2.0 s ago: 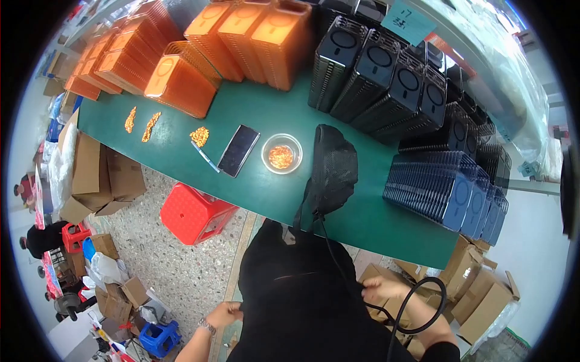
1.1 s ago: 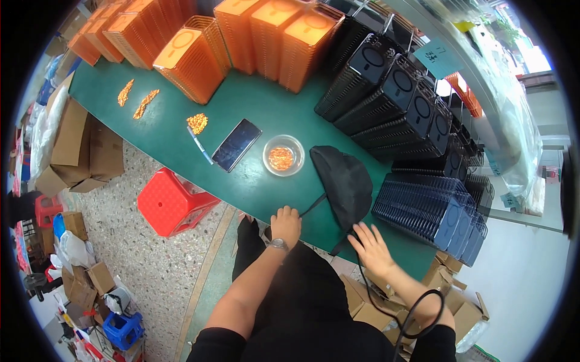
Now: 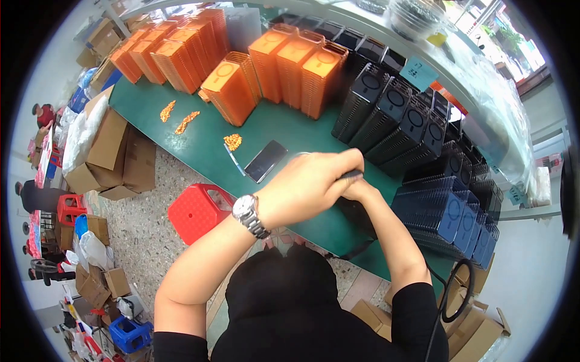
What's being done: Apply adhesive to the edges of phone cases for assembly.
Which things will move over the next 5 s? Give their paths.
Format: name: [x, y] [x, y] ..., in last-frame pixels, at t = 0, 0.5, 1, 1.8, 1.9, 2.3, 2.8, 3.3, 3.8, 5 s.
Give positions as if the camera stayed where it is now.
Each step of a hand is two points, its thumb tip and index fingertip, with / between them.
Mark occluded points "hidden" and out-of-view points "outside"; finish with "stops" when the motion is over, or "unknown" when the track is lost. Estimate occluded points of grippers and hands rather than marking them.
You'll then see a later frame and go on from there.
black waist bag: [355, 206] [358, 210] [350, 214] [364, 215] [360, 213] [357, 216] [350, 217] [349, 218] [348, 221] [346, 229]
left hand: [353, 180]/[351, 174] [256, 144]/[259, 154] [302, 238]/[296, 227] [304, 233]/[297, 201] [307, 234]/[301, 199] [304, 241]/[304, 232] [304, 239]/[299, 245] [299, 240]/[294, 248] [288, 239]/[294, 246] [311, 254]/[312, 235]
right hand: [322, 188]/[317, 168] [328, 215]/[324, 222] [309, 228]/[305, 224] [319, 236]/[308, 210] [316, 238]/[306, 215] [317, 243]/[312, 229] [315, 247]/[310, 233] [310, 247]/[306, 234] [307, 244]/[293, 233] [321, 240]/[311, 240]

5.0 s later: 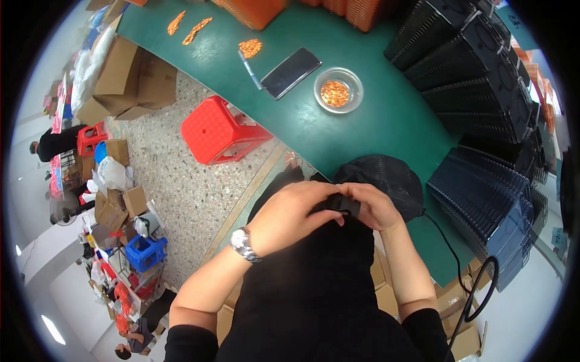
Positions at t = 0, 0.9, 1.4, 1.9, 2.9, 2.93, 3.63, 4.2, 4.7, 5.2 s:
black waist bag: [382, 181] [382, 186] [381, 186] [377, 192] [380, 188] [380, 188] [375, 192] [373, 184] [314, 112] [282, 83]
left hand: [327, 213]/[335, 186] [323, 207]/[321, 185] [335, 210]/[330, 188] [317, 212]/[321, 181] [318, 201]/[298, 216] [320, 200]/[299, 214] [269, 176]/[266, 162] [268, 285]/[270, 286] [356, 243]/[359, 242] [378, 228]/[377, 223]
right hand: [345, 196]/[332, 192] [324, 195]/[326, 193] [339, 194]/[328, 185] [326, 220]/[324, 190] [312, 219]/[316, 202] [312, 218]/[317, 201] [365, 173]/[367, 160] [348, 151]/[356, 145] [319, 115]/[346, 124] [285, 94]/[305, 101]

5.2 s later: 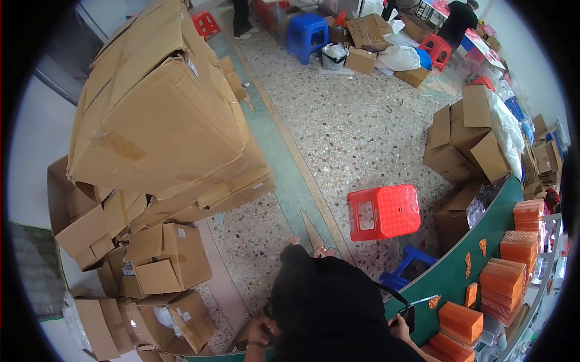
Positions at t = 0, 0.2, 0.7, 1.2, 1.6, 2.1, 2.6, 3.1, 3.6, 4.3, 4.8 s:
black waist bag: [404, 317] [405, 317] [408, 287] [317, 283] [333, 279] [393, 280] [399, 247] [399, 219] [396, 228] [402, 250] [385, 282]
left hand: [264, 329]/[268, 329] [218, 322]/[225, 319] [198, 295]/[202, 302] [315, 290]/[313, 285] [334, 292]/[329, 282] [390, 269]/[384, 267] [409, 226]/[402, 229] [410, 205]/[403, 204] [412, 215]/[406, 216] [411, 228]/[405, 232] [442, 173]/[441, 177]
right hand: [396, 312]/[386, 324] [402, 314]/[393, 332] [407, 283]/[405, 314] [374, 258]/[365, 281] [400, 256]/[393, 278] [394, 214]/[381, 237] [388, 266]/[392, 262] [401, 240]/[398, 235] [381, 233]/[389, 237] [404, 278]/[399, 273] [384, 326]/[378, 329]

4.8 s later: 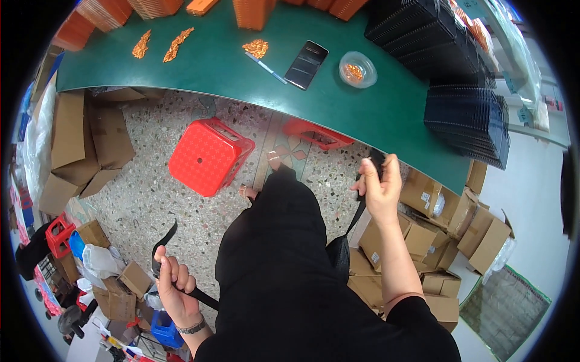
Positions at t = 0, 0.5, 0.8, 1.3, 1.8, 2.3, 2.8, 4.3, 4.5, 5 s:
black waist bag: [339, 255] [266, 253] [266, 258] [268, 259] [271, 272] [267, 274] [271, 275] [345, 217] [337, 211] [286, 203]
left hand: [163, 258]/[160, 244] [234, 261]/[232, 238] [250, 262]/[248, 247] [263, 262]/[262, 248] [186, 266]/[206, 273] [179, 278]/[193, 287] [198, 288]/[206, 297] [262, 272]/[272, 277] [208, 249]/[217, 251] [229, 196]/[229, 178]
right hand: [365, 161]/[370, 163] [266, 226]/[266, 227] [260, 233]/[264, 234] [260, 249]/[264, 244] [281, 281]/[272, 260] [273, 287]/[265, 267] [276, 288]/[265, 270] [389, 192]/[385, 194] [383, 170]/[377, 174] [294, 190]/[285, 173]

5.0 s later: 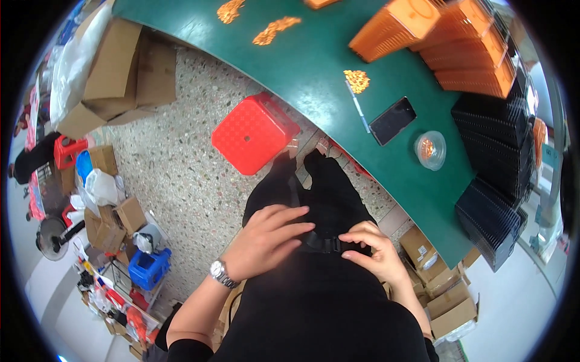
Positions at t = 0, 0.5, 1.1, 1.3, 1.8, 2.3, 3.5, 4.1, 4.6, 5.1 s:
black waist bag: [326, 244] [349, 226] [360, 229] [335, 212] [342, 232] [335, 244] [341, 252] [338, 254] [341, 245] [344, 242]
left hand: [294, 239]/[300, 225] [352, 238]/[358, 217] [364, 239]/[360, 222] [360, 226]/[352, 212] [348, 253]/[341, 235] [325, 247]/[319, 258] [332, 253]/[319, 267] [318, 250]/[309, 265] [328, 253]/[325, 241] [350, 259]/[351, 235]
right hand: [346, 255]/[345, 237] [371, 243]/[376, 223] [382, 246]/[384, 235] [402, 228]/[399, 219] [346, 261]/[343, 217] [336, 266]/[335, 238] [341, 269]/[345, 250] [338, 270]/[344, 254] [344, 266]/[347, 242] [353, 260]/[357, 236]

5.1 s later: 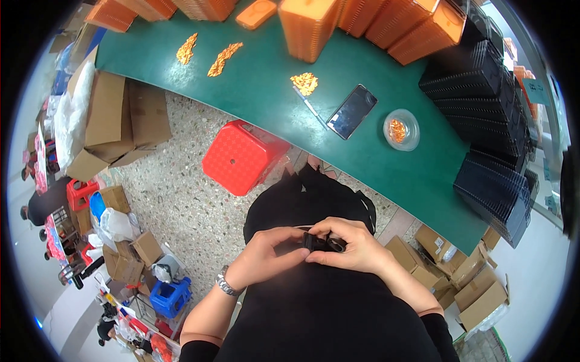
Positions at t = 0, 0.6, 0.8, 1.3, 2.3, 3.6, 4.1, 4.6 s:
black waist bag: [315, 242] [313, 232] [313, 231] [312, 230] [326, 251] [318, 262] [294, 279] [299, 233]
left hand: [306, 255]/[308, 232] [307, 243]/[310, 227] [307, 243]/[310, 226] [305, 242]/[308, 225] [258, 239]/[255, 229] [270, 266]/[262, 257] [247, 279]/[241, 278] [235, 216]/[234, 224]
right hand: [311, 257]/[311, 231] [329, 216]/[321, 194] [330, 211]/[324, 190] [332, 204]/[324, 191] [385, 220]/[383, 219] [355, 263]/[361, 256] [330, 281]/[336, 278] [340, 234]/[343, 238]

